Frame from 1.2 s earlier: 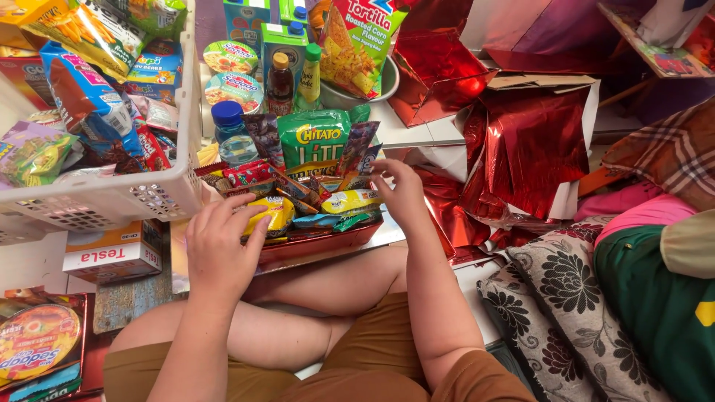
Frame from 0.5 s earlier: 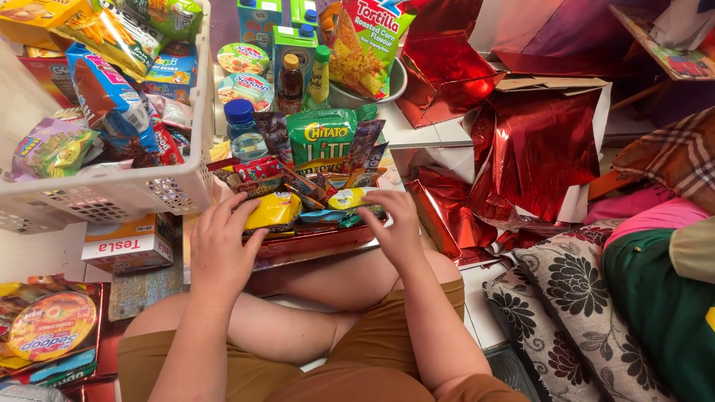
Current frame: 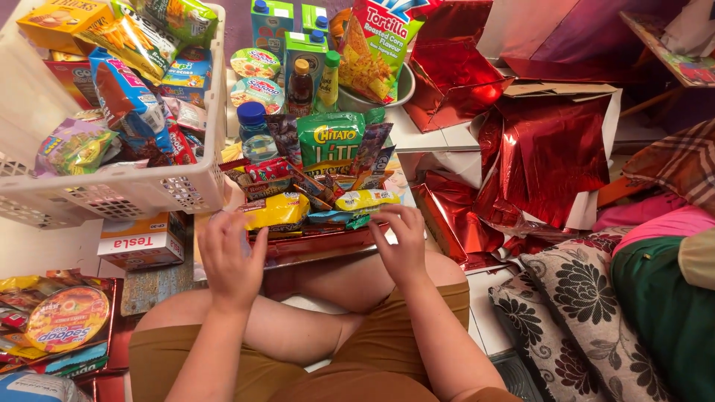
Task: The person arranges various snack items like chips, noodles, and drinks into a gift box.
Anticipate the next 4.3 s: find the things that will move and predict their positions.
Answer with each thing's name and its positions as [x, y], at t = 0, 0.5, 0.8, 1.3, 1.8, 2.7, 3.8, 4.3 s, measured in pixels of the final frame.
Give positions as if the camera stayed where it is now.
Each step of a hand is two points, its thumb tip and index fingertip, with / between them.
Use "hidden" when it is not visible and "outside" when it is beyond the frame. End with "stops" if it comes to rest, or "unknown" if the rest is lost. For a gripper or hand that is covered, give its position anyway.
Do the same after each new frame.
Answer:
small green candy packet: [360, 221] [366, 216] [353, 219] [350, 223] [362, 218] [383, 211] [383, 211] hidden
left hand: [267, 227]/[251, 218] [277, 244]/[280, 239] [276, 243]/[277, 233] [277, 244]/[276, 236] [277, 243]/[275, 236] [276, 245]/[273, 236] [248, 195]/[253, 190] [282, 178]/[293, 167]
right hand: [370, 221]/[371, 217] [353, 231]/[351, 224] [332, 228]/[337, 223] [331, 220]/[338, 217] [317, 197]/[327, 188] [282, 183]/[279, 183] [296, 140]/[287, 133] [335, 190]/[332, 175]

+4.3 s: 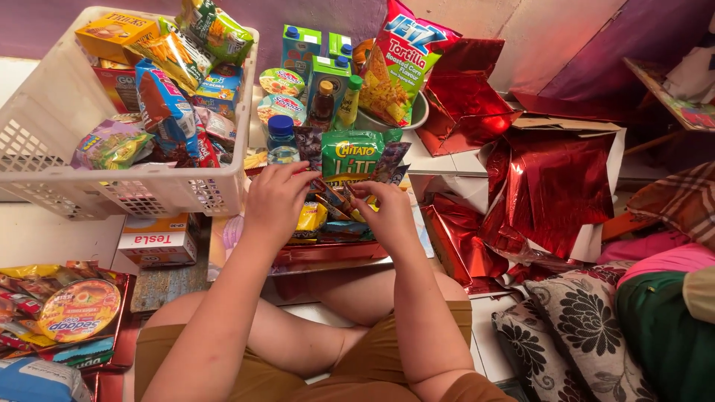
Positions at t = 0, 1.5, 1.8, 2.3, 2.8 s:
left hand: [307, 185]/[317, 176] [286, 229]/[288, 216] [282, 237]/[279, 230] [275, 242]/[273, 238] [275, 241]/[276, 237]
right hand: [354, 200]/[352, 186] [376, 237]/[375, 232] [390, 229]/[390, 218] [404, 227]/[400, 223] [404, 223]/[402, 217]

